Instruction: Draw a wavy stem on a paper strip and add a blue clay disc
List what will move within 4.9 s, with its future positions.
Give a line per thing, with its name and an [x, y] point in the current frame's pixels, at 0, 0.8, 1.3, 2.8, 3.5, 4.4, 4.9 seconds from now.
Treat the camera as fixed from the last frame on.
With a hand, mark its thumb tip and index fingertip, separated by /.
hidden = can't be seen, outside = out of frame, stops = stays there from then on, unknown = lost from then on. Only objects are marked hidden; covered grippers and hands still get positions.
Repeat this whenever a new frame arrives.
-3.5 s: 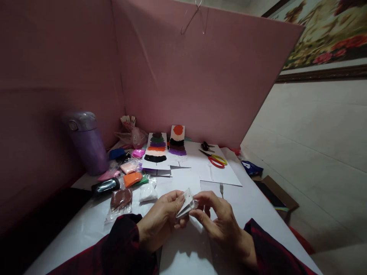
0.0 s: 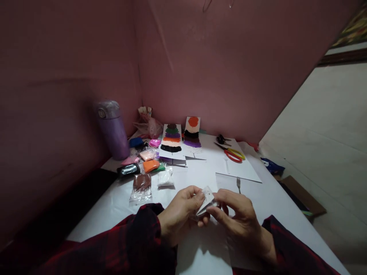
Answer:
card with striped clay tree, black bottom band: [171, 141] [174, 140] [176, 141] [174, 141] hidden [177, 135] [176, 140]
left hand: [210, 190]/[206, 199] [170, 160]/[171, 163] [171, 142]/[167, 146] [160, 154]/[160, 152] unknown
right hand: [210, 207]/[207, 206] [215, 199]/[217, 204] stops

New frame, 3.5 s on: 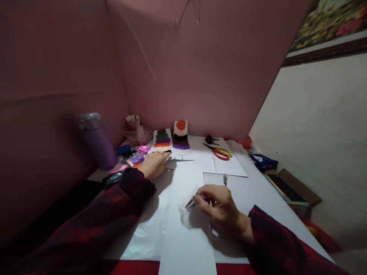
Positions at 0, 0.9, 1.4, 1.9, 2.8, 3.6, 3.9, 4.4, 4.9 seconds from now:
small clear plastic bag of metal parts: [188, 204] [188, 204] [188, 204] [188, 203] [190, 194] [188, 192] [189, 192] [185, 202] [190, 201]
card with striped clay tree, black bottom band: hidden [164, 140] [163, 145] stops
right hand: [196, 196]/[198, 203] [196, 196]/[200, 204] [196, 196]/[199, 202] [196, 195]/[198, 202] [195, 201]/[193, 199] [195, 196]/[197, 194] [197, 192]/[198, 182] [194, 199]/[196, 205] [196, 193]/[195, 190]

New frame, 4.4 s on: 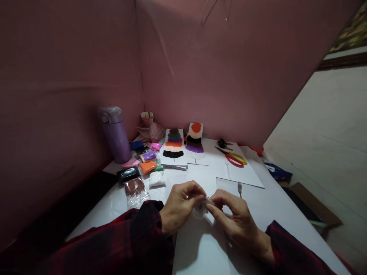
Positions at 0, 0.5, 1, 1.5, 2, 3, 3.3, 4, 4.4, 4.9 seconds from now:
small clear plastic bag of metal parts: [200, 206] [205, 206] [206, 206] [207, 206] [213, 213] [209, 215] [204, 221] [206, 210] [208, 213] [208, 218]
left hand: [206, 196]/[204, 199] [200, 193]/[202, 200] [203, 196]/[203, 203] [204, 195]/[205, 202] [207, 201]/[208, 209] [206, 195]/[202, 199] [204, 196]/[202, 201] [213, 199]/[210, 206] [214, 202]/[205, 209] [210, 206]/[205, 211]
right hand: [210, 205]/[211, 211] [212, 198]/[211, 195] [212, 199]/[214, 206] [213, 199]/[215, 204] [215, 198]/[215, 204] [214, 202]/[210, 204] [208, 206]/[212, 212] [216, 198]/[217, 196] [216, 194]/[216, 193] [215, 168]/[208, 168]

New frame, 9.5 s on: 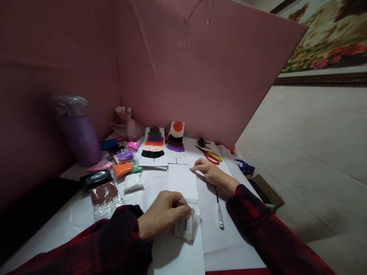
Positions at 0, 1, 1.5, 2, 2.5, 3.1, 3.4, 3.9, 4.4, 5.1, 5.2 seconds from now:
small clear plastic bag of metal parts: [186, 222] [184, 201] [183, 202] [195, 188] [220, 164] [214, 169] stops
metal fork: [219, 209] [219, 209] [219, 209] [219, 209] [219, 209] [219, 209] [219, 209] [220, 198] [209, 198] [202, 174] [199, 180]
long white paper strip: [176, 242] [176, 242] [176, 242] [176, 242] [176, 242] [176, 242] [176, 242] [176, 242] [185, 219] [185, 212] [185, 212]
left hand: [190, 208]/[186, 214] [186, 191]/[183, 198] [184, 191]/[182, 199] [190, 197]/[188, 191] [189, 194]/[186, 193] [188, 198]/[182, 200] [181, 188]/[176, 191] [172, 246]/[178, 224] outside/[195, 267] [162, 170]/[163, 172] [160, 167]/[160, 170]
right hand: [199, 172]/[192, 172] [200, 178]/[189, 176] [192, 190]/[185, 191] [202, 174]/[203, 175] [222, 156]/[221, 158] [227, 162]/[228, 163] [213, 187]/[220, 189] [222, 198]/[217, 195] [203, 202]/[203, 206] [202, 177]/[203, 187] [200, 181]/[199, 188]

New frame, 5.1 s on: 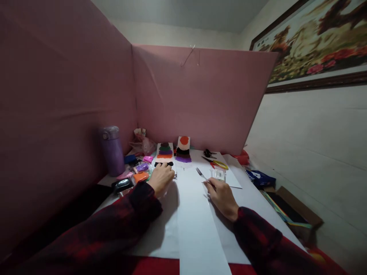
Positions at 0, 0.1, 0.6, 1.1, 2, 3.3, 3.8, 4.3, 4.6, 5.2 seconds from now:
metal fork: [205, 178] [203, 183] [198, 186] [198, 187] [202, 173] [210, 190] stops
long white paper strip: [196, 214] [196, 214] [196, 214] [196, 214] [199, 217] [187, 211] stops
left hand: [172, 176]/[173, 179] [170, 175]/[171, 177] [164, 173]/[166, 178] [168, 175]/[171, 178] [187, 217]/[186, 212] [183, 205]/[180, 207] [139, 154]/[141, 156] [118, 148]/[119, 147] [120, 164]/[124, 165] [123, 172]/[125, 174]
right hand: [206, 182]/[208, 191] [205, 185]/[204, 192] [201, 189]/[200, 195] [201, 189]/[200, 197] [203, 176]/[201, 184] [190, 201]/[185, 197] [188, 200]/[190, 206] [186, 199]/[191, 205] stops

